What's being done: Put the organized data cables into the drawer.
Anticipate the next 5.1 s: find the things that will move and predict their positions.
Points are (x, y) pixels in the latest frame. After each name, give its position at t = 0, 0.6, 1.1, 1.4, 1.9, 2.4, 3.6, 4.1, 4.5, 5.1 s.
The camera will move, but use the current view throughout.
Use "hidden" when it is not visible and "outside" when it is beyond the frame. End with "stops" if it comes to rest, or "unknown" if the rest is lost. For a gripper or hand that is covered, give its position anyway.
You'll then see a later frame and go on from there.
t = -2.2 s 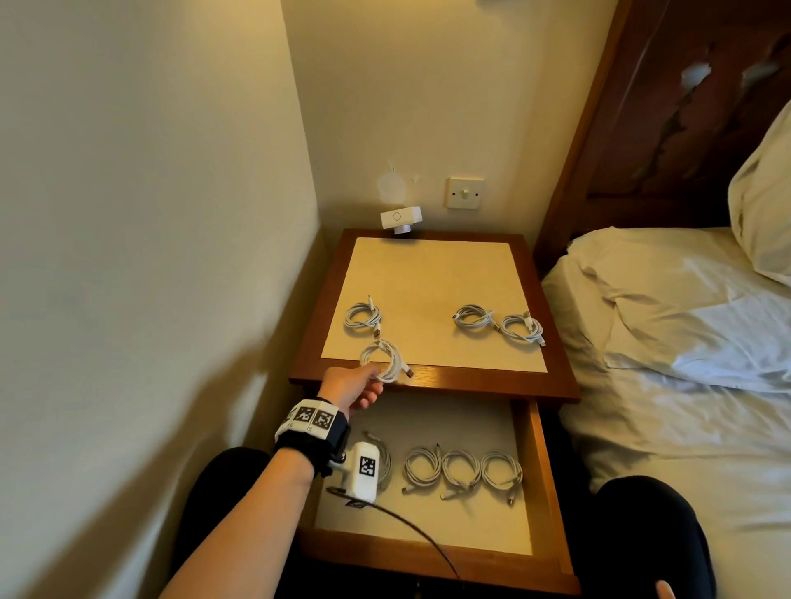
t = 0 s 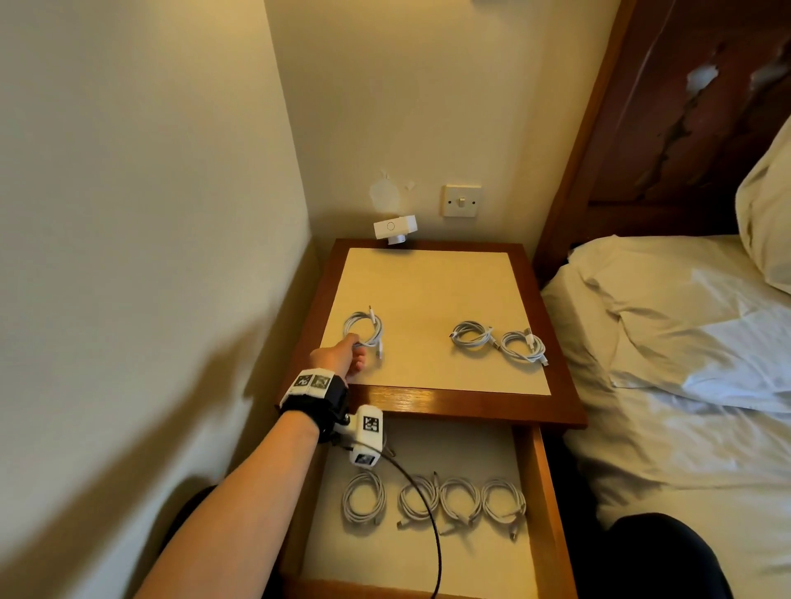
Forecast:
coiled white data cable: (471, 335) (471, 335) (471, 335) (471, 335) (471, 335) hidden hidden hidden hidden (448, 438)

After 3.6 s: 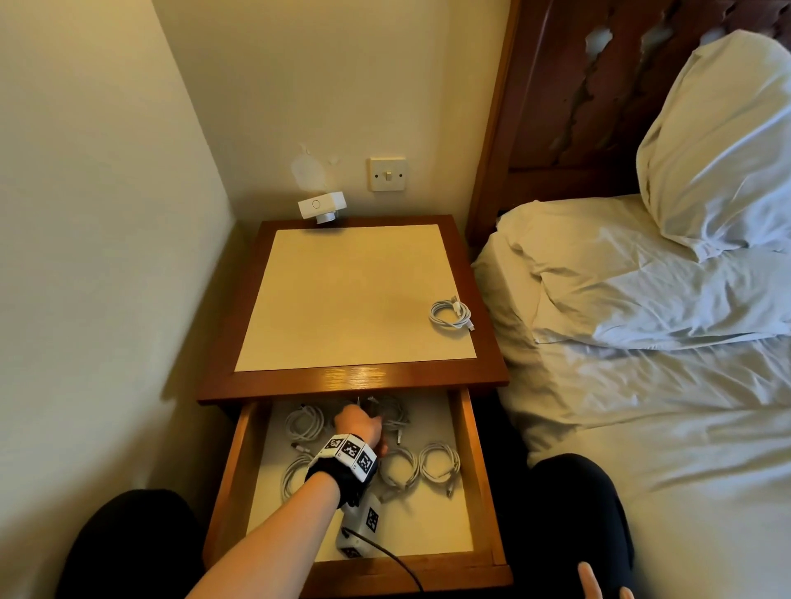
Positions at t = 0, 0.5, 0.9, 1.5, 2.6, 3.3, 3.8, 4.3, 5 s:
coiled white data cable: (450, 315) (450, 315) hidden hidden (428, 410) (428, 410) hidden hidden hidden
wooden nightstand drawer: (361, 489) (361, 489) (361, 489) (361, 489) (361, 489) (359, 486) (359, 429) (359, 430) (358, 405)

